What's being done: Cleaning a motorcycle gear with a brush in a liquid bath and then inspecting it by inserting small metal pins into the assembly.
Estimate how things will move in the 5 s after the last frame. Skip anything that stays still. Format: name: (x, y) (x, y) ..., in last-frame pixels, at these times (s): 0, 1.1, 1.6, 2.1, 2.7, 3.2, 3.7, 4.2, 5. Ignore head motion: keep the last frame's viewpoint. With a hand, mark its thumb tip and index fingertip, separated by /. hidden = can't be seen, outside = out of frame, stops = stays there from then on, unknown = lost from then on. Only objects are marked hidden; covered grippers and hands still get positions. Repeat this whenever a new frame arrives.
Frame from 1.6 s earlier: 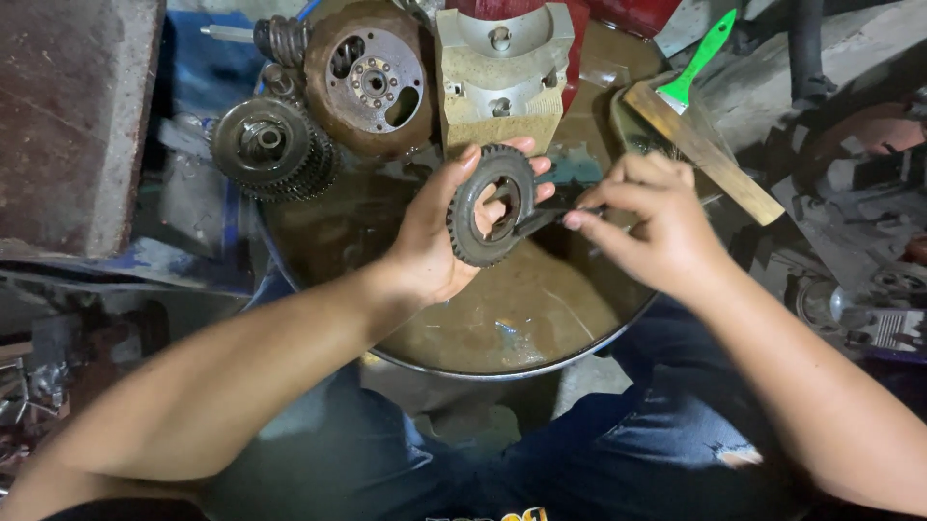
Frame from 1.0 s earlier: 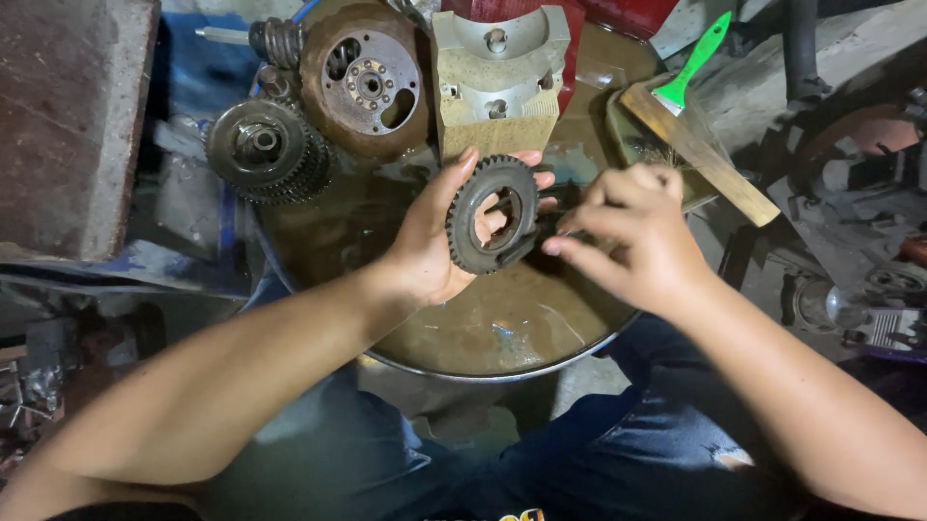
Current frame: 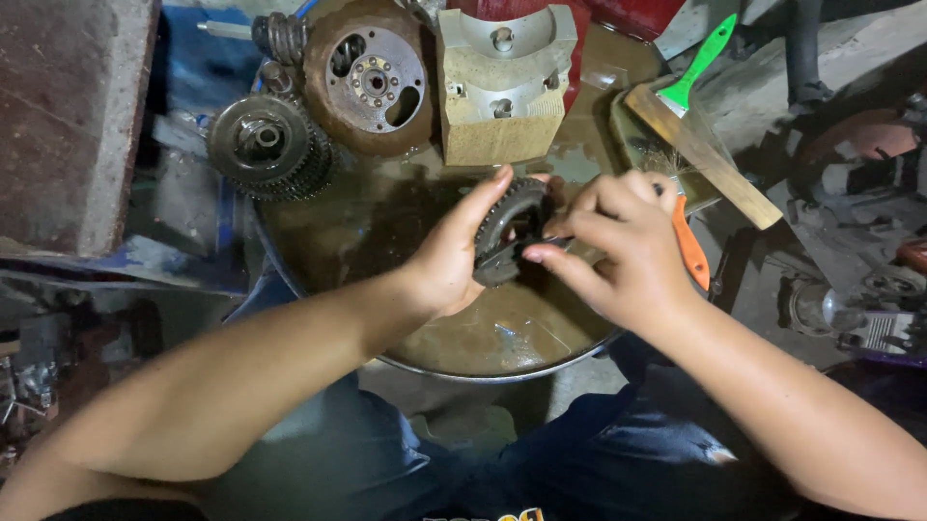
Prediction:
dark steel ring gear: (510, 230) (511, 244) (510, 250) (508, 257) (511, 238) (500, 220) (497, 219) (493, 215) (501, 226)
small black scrubbing brush: (562, 240) (578, 221) (561, 244) (562, 247) (578, 236) (575, 231) (593, 223) (598, 222) (586, 232)
left hand: (499, 172)/(552, 182) (514, 199)/(544, 211) (519, 201)/(553, 202) (521, 202)/(551, 215) (505, 193)/(541, 198) (482, 171)/(538, 163) (503, 195)/(535, 162) (467, 160)/(535, 159) (488, 176)/(546, 170)
right hand: (528, 259)/(548, 241) (545, 245)/(573, 235) (520, 285)/(542, 268) (523, 285)/(543, 267) (532, 259)/(575, 254) (544, 257)/(567, 244) (561, 237)/(590, 228) (564, 236)/(590, 224) (545, 259)/(580, 238)

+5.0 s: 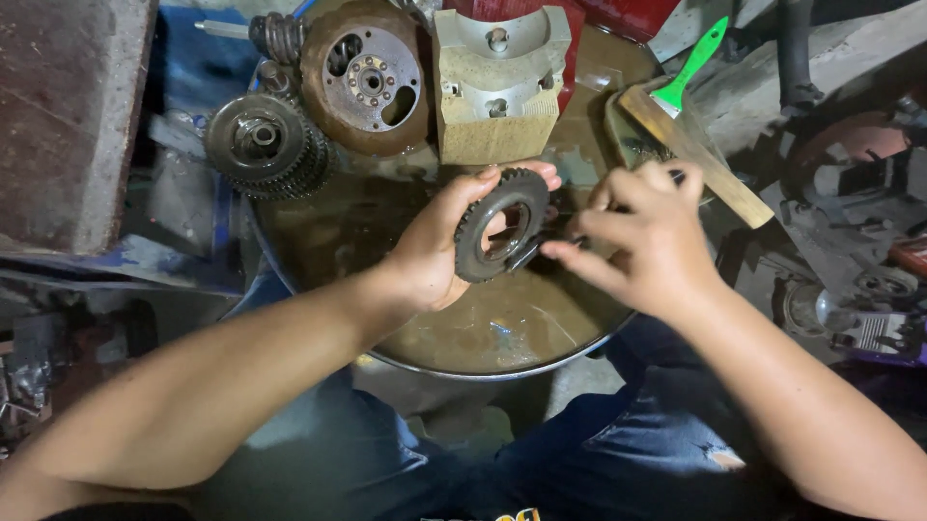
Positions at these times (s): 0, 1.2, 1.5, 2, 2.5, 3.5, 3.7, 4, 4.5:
dark steel ring gear: (501, 224) (487, 210) (489, 209) (493, 212) (492, 211) (508, 236) stops
small black scrubbing brush: (585, 232) (561, 236) (552, 250) (552, 252) (567, 241) (597, 196) (592, 201) (592, 201) (553, 257)
left hand: (488, 174)/(546, 169) (463, 162)/(516, 150) (461, 159)/(517, 148) (467, 161)/(524, 150) (467, 161)/(523, 154) (503, 189)/(545, 186) (504, 194)/(545, 186) (513, 186)/(543, 177) (525, 193)/(553, 184)
right hand: (544, 258)/(579, 238) (530, 253)/(559, 243) (517, 268)/(542, 259) (517, 271)/(545, 261) (533, 256)/(561, 244) (559, 208)/(588, 201) (556, 212)/(586, 207) (551, 207)/(584, 206) (513, 269)/(547, 264)

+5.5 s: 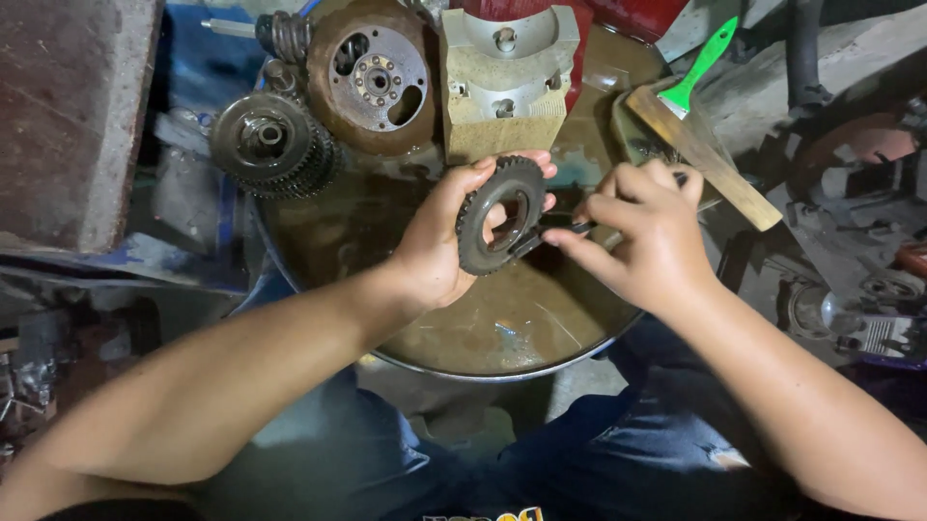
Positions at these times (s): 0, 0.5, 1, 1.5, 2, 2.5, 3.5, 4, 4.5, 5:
dark steel ring gear: (501, 216) (495, 207) (498, 210) (502, 219) (518, 243) (510, 237) (508, 225) (517, 241) (523, 244) (506, 220)
small black scrubbing brush: (587, 226) (589, 222) (566, 243) (555, 256) (604, 200) (552, 263) (564, 259) (609, 208) (575, 255) (590, 230)
left hand: (486, 167)/(538, 153) (477, 157)/(533, 137) (478, 159)/(527, 145) (481, 162)/(530, 148) (519, 198)/(553, 183) (515, 189)/(553, 175) (490, 173)/(548, 164) (509, 196)/(556, 188) (523, 206)/(565, 198) (491, 175)/(545, 162)
right hand: (552, 235)/(586, 227) (550, 231)/(584, 229) (526, 258)/(563, 250) (513, 266)/(550, 260) (566, 202)/(600, 207) (512, 278)/(553, 274) (516, 276)/(558, 268) (561, 219)/(604, 216) (531, 272)/(570, 267) (554, 248)/(586, 231)

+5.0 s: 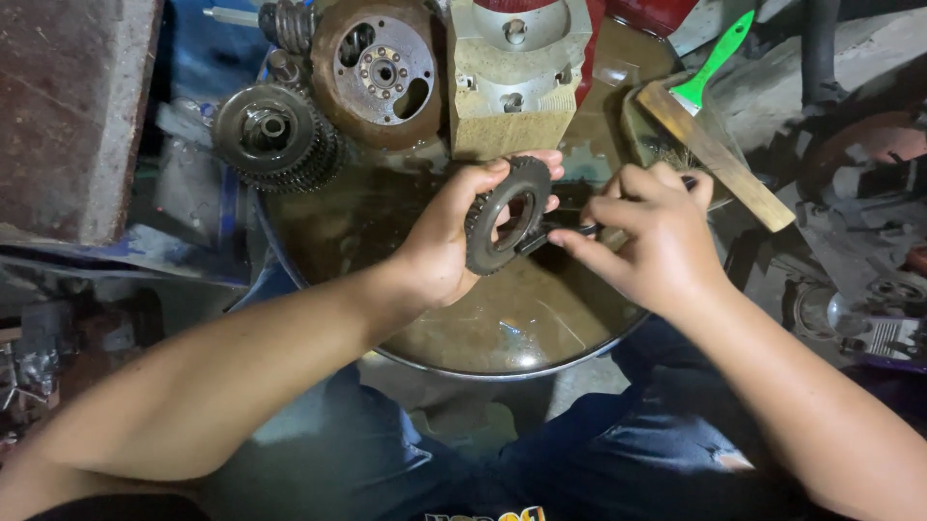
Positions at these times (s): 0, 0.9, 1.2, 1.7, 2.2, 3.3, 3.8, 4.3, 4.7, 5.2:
dark steel ring gear: (508, 216) (518, 228) (512, 219) (519, 238) (503, 216) (493, 219) stops
small black scrubbing brush: (594, 227) (606, 194) (583, 236) (605, 201) (570, 243) (698, 169) (685, 163) (674, 164) stops
orange-handled paintbrush: (683, 215) (683, 215) (683, 215) (683, 215) (683, 215) (683, 215) (683, 215) (683, 215) (680, 213) (705, 181)
left hand: (494, 170)/(549, 157) (523, 179)/(559, 168) (510, 168)/(549, 156) (530, 190)/(557, 179) (501, 164)/(540, 150) (484, 168)/(530, 165) stops
right hand: (557, 245)/(590, 227) (584, 206)/(616, 213) (551, 250)/(584, 249) (564, 211)/(597, 217) (539, 254)/(575, 257) (710, 151)/(701, 138) (701, 163)/(685, 127) (693, 175)/(689, 152) (673, 207)/(713, 221) (722, 197)/(738, 178)

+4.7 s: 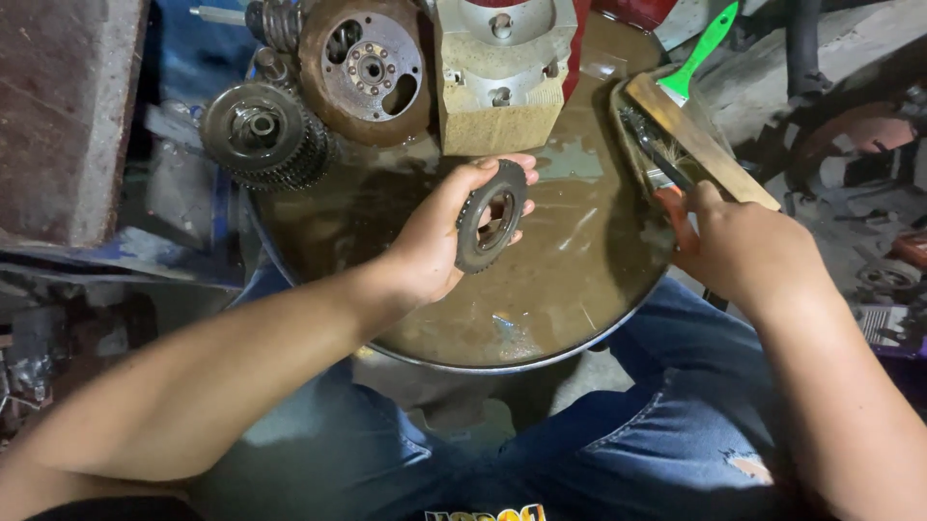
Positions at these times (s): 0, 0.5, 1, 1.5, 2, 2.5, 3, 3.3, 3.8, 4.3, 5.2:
orange-handled paintbrush: (674, 207) (696, 174) (710, 163) (712, 187) (645, 207) (587, 269) (634, 214) (619, 239) (577, 308) (621, 232) (598, 278)
left hand: (483, 167)/(529, 163) (482, 167)/(526, 162) (484, 166)/(527, 159) (494, 163)/(542, 164) (491, 170)/(521, 168) (479, 156)/(528, 156) (484, 156)/(536, 151) (501, 175)/(550, 165) (490, 162)/(539, 158) (492, 163)/(541, 158) (493, 170)/(545, 164)
right hand: (667, 202)/(708, 216) (716, 192)/(731, 172) (722, 155)/(724, 154) (733, 177)/(715, 176) (654, 210)/(644, 192) (591, 281)/(579, 263) (639, 218)/(638, 206) (618, 246)/(618, 232) (564, 325)/(560, 304) (614, 235)/(625, 234) (593, 289)/(595, 282)

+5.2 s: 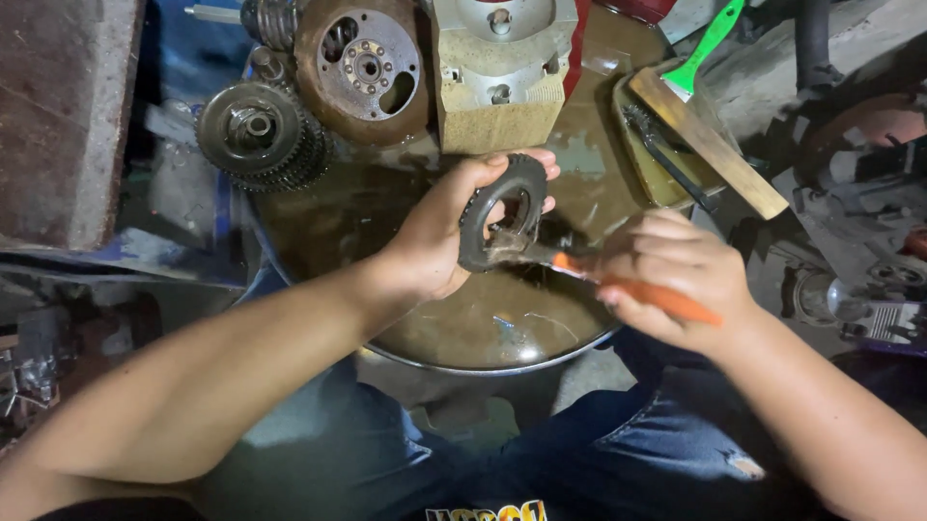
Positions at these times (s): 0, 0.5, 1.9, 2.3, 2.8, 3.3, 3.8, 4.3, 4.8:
dark steel ring gear: (503, 213) (506, 219) (505, 219) (498, 204) (485, 174) (515, 202) (514, 210) (540, 272) (558, 295)
orange-handled paintbrush: (597, 276) (598, 278) (707, 203) (692, 167) (657, 196) (665, 198) stops
left hand: (491, 167)/(544, 160) (499, 174)/(552, 168) (500, 177)/(546, 168) (517, 181)/(541, 163) (511, 180)/(530, 143) (532, 176)/(555, 147) (520, 142)/(535, 137) (556, 158)/(564, 202) (568, 305)/(521, 304)
right hand: (592, 287)/(594, 280) (597, 290)/(591, 274) (701, 200)/(693, 205) (698, 165)/(699, 161) (642, 256)/(657, 188) (523, 286)/(518, 228) (500, 283)/(515, 237) (580, 335)/(559, 308) (596, 345)/(579, 333)

